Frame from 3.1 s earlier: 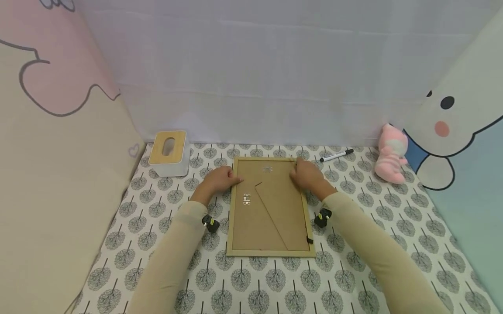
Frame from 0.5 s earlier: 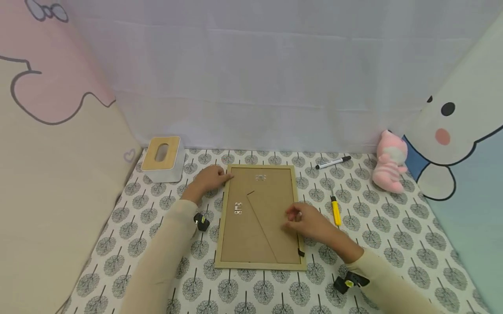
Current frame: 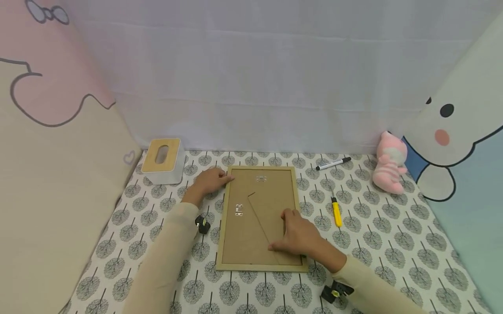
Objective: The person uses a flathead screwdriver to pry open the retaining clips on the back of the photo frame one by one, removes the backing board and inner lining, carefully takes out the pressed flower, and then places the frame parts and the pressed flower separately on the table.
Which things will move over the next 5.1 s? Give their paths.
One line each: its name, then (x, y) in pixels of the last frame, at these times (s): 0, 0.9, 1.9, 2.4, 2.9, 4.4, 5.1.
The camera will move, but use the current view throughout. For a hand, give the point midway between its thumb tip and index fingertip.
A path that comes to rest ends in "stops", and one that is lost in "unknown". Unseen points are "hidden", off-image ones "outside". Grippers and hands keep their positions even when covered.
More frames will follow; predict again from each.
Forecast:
brown backing board: (262, 216) (262, 217) (265, 218) (262, 209) (263, 201) (184, 232) (163, 225)
left hand: (226, 181) (230, 172) (233, 172) (232, 173) (226, 171) (148, 235) (126, 224)
right hand: (275, 234) (277, 222) (278, 221) (282, 217) (282, 212) (300, 227) (298, 227)

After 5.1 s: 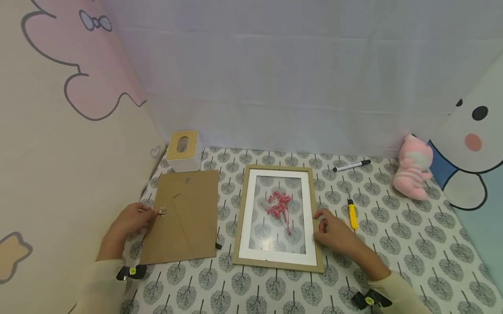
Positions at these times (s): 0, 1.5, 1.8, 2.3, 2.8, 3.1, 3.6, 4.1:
brown backing board: (184, 215) (172, 218) (166, 218) stops
red pressed flower: (279, 208) (279, 208) (279, 208) (273, 203) (273, 201) (282, 199) (306, 187) (326, 172)
left hand: (152, 212) (206, 199) (212, 203) (237, 195) stops
right hand: (312, 226) (306, 220) (297, 222) (280, 221) (283, 220) (291, 216) (310, 204) (328, 189)

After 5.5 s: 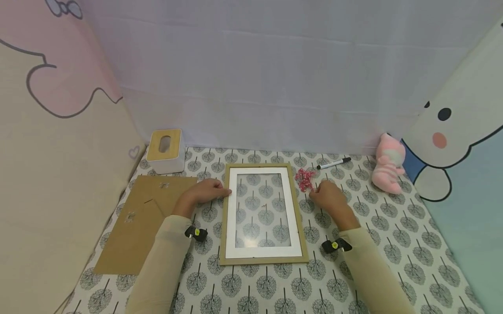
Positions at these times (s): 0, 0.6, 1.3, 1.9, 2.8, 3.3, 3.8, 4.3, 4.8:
right hand: (315, 198) (294, 215) (288, 225) (264, 211) (261, 211) (261, 211) (285, 193) (313, 177) (309, 184)

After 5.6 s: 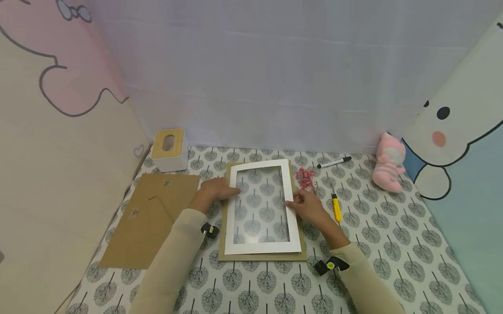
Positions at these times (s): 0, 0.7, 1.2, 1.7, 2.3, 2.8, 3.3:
white mat liner: (261, 205) (301, 198) (348, 213) (356, 218) (354, 221) stops
right hand: (288, 200) (329, 196) (375, 210) (382, 215) (382, 215) (380, 215) (385, 215)

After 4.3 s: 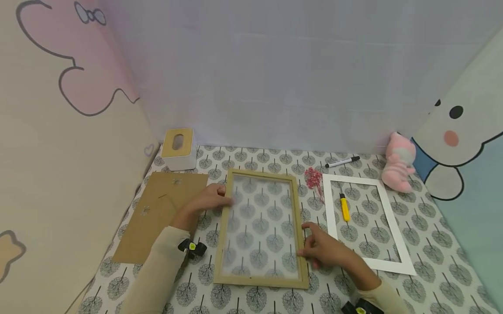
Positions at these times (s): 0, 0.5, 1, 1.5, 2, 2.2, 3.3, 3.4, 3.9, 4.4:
wooden photo frame: (262, 227) (262, 237) (264, 245) (264, 248) stops
left hand: (227, 200) (229, 192) (228, 194) (231, 199) (230, 197) (232, 199) (235, 200) (235, 200) stops
right hand: (298, 238) (298, 247) (301, 257) (302, 259) (302, 257) (302, 250) (299, 240) (299, 240) (299, 240) (299, 229)

